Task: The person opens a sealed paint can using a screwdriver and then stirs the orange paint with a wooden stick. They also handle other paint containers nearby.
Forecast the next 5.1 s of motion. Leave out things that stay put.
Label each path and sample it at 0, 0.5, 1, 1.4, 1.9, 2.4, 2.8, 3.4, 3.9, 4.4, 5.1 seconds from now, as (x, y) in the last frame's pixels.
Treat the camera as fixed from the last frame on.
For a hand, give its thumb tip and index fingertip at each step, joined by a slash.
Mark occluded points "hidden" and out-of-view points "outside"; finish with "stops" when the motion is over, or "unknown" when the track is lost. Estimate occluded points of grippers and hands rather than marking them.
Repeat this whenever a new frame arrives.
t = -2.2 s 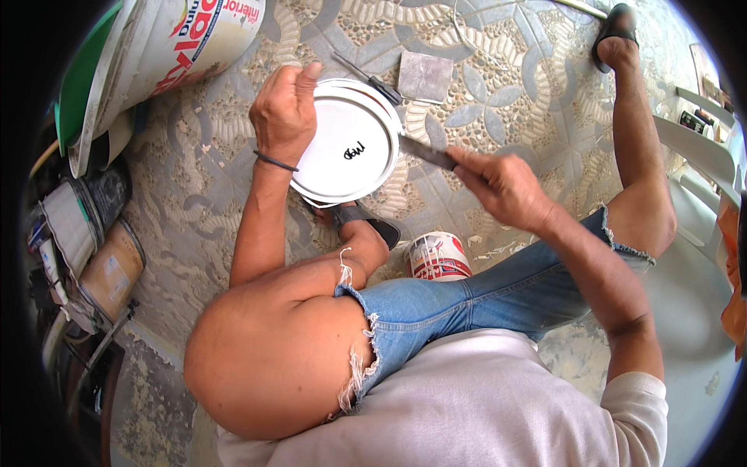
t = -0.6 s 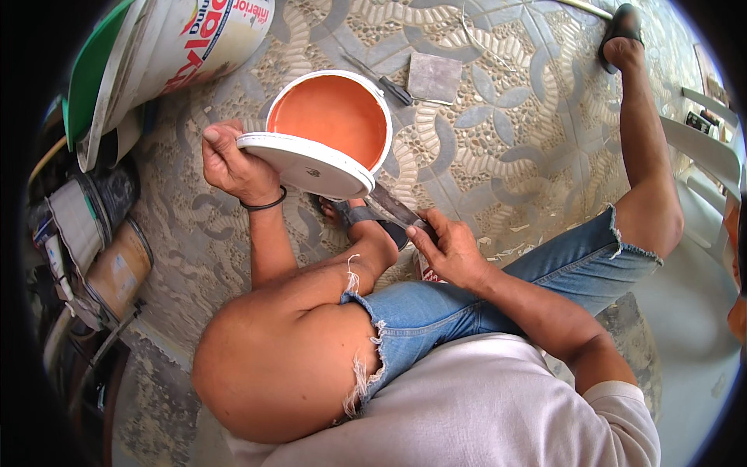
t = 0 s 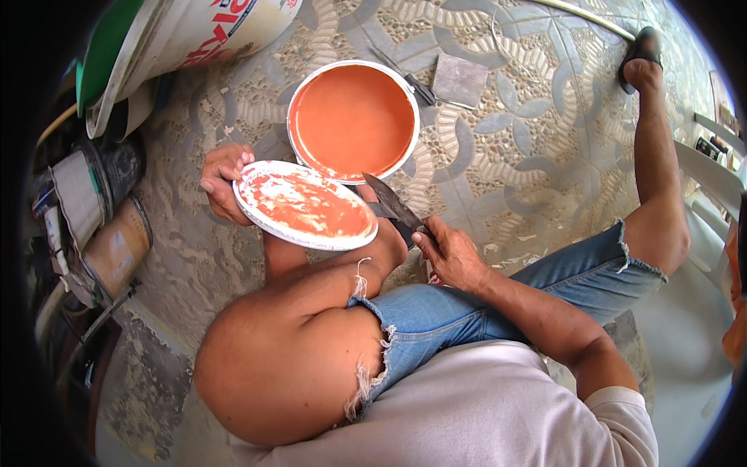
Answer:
white round paint lid with orange-stained underside: (306, 205) (269, 212) (237, 191) (234, 193) (301, 96) outside (382, 3) outside stops
knife with wooden handle: (400, 210) (480, 151) (536, 102) stops
bucket of orange paint: (354, 121) (354, 121) (354, 121) (354, 121) (354, 121) (338, 126) (340, 126) (354, 124) (355, 121) (354, 115) (334, 86)
left hand: (197, 187)/(236, 175) (174, 180)/(208, 191) (147, 138)/(173, 154) (149, 118)/(177, 135) (206, 91)/(222, 78) (269, 131)/(297, 107) (265, 134)/(295, 107) (287, 144)/(309, 132) (326, 158)/(336, 146) (328, 149)/(336, 138) (310, 120)/(319, 107)
right hand: (418, 238)/(426, 234) (474, 174)/(471, 186) (440, 137)/(439, 132) (328, 143)/(322, 170) (413, 72)/(402, 78) (449, 9)/(447, 13) (423, 5)/(424, 11) (470, 66)/(474, 70) (418, 111)/(406, 114) (416, 100)/(404, 105) (403, 71)/(394, 79)

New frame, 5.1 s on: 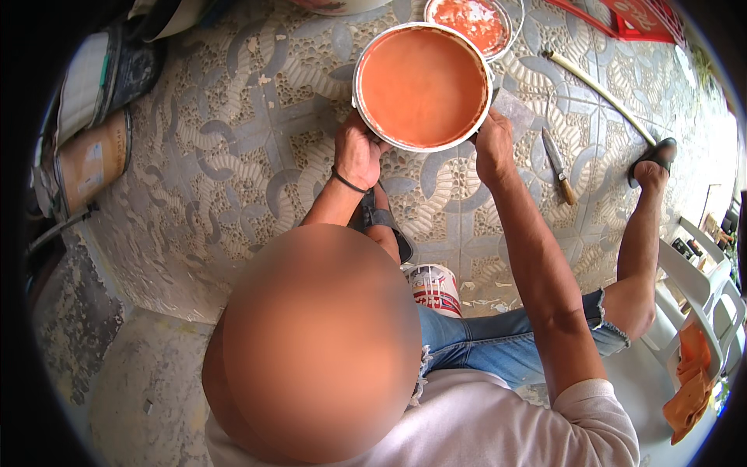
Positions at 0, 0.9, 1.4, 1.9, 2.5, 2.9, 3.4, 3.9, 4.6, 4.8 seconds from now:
left hand: (365, 106)/(377, 97) (353, 239)/(363, 232) (230, 286)/(245, 253) (164, 342)/(142, 324) (247, 304)/(215, 219) (258, 246)/(257, 197) (582, 418)/(566, 414) unknown
right hand: (473, 103)/(457, 104) (512, 231)/(518, 229) (627, 388)/(624, 385) (650, 400)/(668, 384) (624, 348)/(653, 304) (637, 325)/(638, 296) (603, 377)/(614, 352) (681, 409)/(671, 403) unknown

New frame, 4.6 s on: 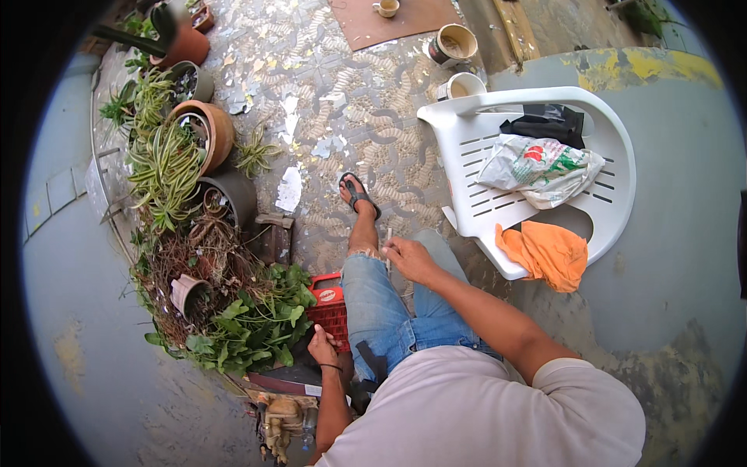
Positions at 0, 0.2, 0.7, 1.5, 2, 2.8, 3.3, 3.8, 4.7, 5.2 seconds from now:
empty black-labelled bucket with white interior: (463, 89) (463, 89) (462, 91) (365, 51) (315, 114) (327, 144) (333, 143) (330, 151) (308, 259) (368, 363)
empty black-labelled bucket with tan interior: (453, 44) (453, 44) (453, 44) (453, 44) (456, 51) (455, 54) (457, 53) (434, 60) (355, 125) (384, 184)
left hand: (325, 325)/(330, 334) (311, 314)/(313, 322) (311, 336)/(317, 339) (346, 77)/(334, 83) (302, 150)/(295, 147) (315, 174)/(308, 171) (323, 172)/(316, 170) (325, 181)/(318, 179) (321, 291)/(311, 285) (393, 382)/(388, 379)
right hand: (387, 249)/(390, 249) (362, 198)/(365, 202) (451, 95)/(434, 98) (370, 83)/(365, 90) (476, 54)/(478, 67) (473, 47)/(480, 46) (469, 62)/(471, 65) (447, 71)/(449, 69) (381, 133)/(379, 124) (412, 188)/(405, 175)

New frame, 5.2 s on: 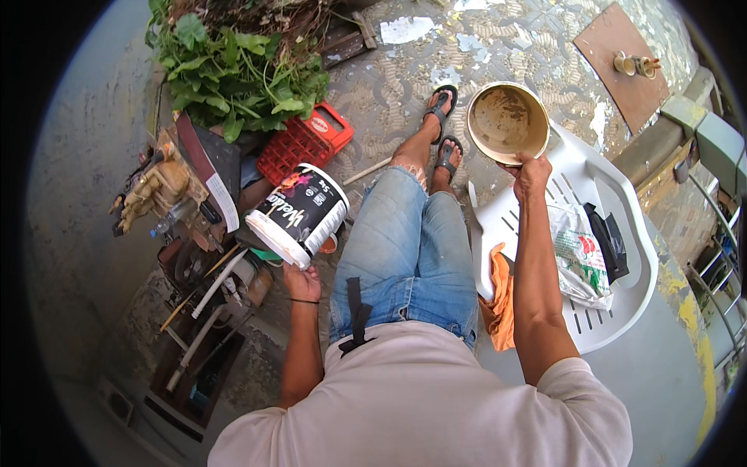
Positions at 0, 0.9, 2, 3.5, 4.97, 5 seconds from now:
empty black-labelled bucket with white interior: (298, 216) (272, 343) (314, 327) (363, 249) (360, 269) (360, 269)
empty black-labelled bucket with tan interior: (508, 124) (420, 196) (377, 270) (392, 201) stops
long cream pipe stick: (369, 170) (369, 170) (369, 170) (369, 170) (343, 220) (344, 222)
left hand: (298, 256)/(295, 248) (287, 327)/(287, 305) (313, 339)/(313, 330) (357, 236)/(357, 224) (297, 231)/(300, 228) (299, 231)/(302, 228)
right hand: (518, 153)/(522, 140) (446, 223)/(452, 199) (396, 281)/(397, 269) (423, 182)/(433, 175) (381, 263)/(378, 247) (378, 268)/(373, 250)

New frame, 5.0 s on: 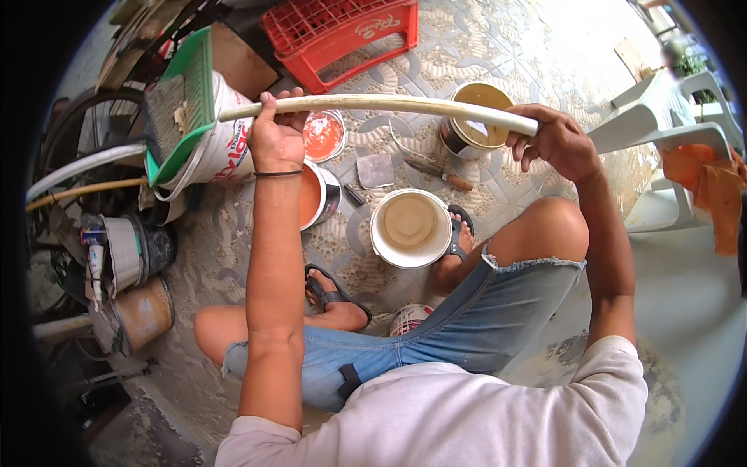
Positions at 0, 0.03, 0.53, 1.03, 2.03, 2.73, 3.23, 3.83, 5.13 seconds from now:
empty black-labelled bucket with white interior: (411, 228) (411, 228) (412, 228) (340, 272) (280, 257) stops
long cream pipe stick: (385, 103) (387, 104) (498, 90) (373, 157) (265, 170) (301, 154) (262, 147) (290, 141) (306, 129)
left hand: (264, 94)/(272, 97) (266, 99)/(274, 101) (397, 213)/(365, 203) (311, 253)/(309, 240) (259, 238)/(258, 237) stops

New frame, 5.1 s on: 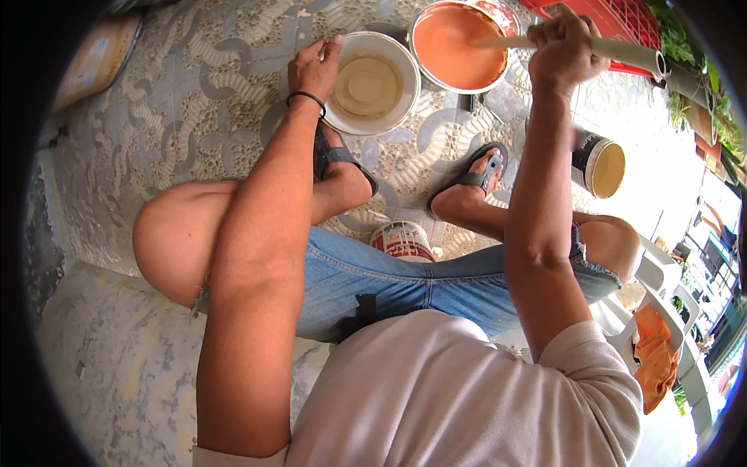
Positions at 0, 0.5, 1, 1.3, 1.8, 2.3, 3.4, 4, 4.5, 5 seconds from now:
long cream pipe stick: (563, 46) (537, 4) (550, 71) (579, 43) (558, 71) (559, 73) (544, 53) (536, 19) (535, 10) (528, 15)
right hand: (564, 10)/(563, 34) outside (582, 48)/(583, 64) (613, 25)/(610, 46) (589, 58)/(585, 76) (576, 49)/(574, 67) (548, 19)/(550, 43) outside/(531, 1) outside outside/(527, 8)

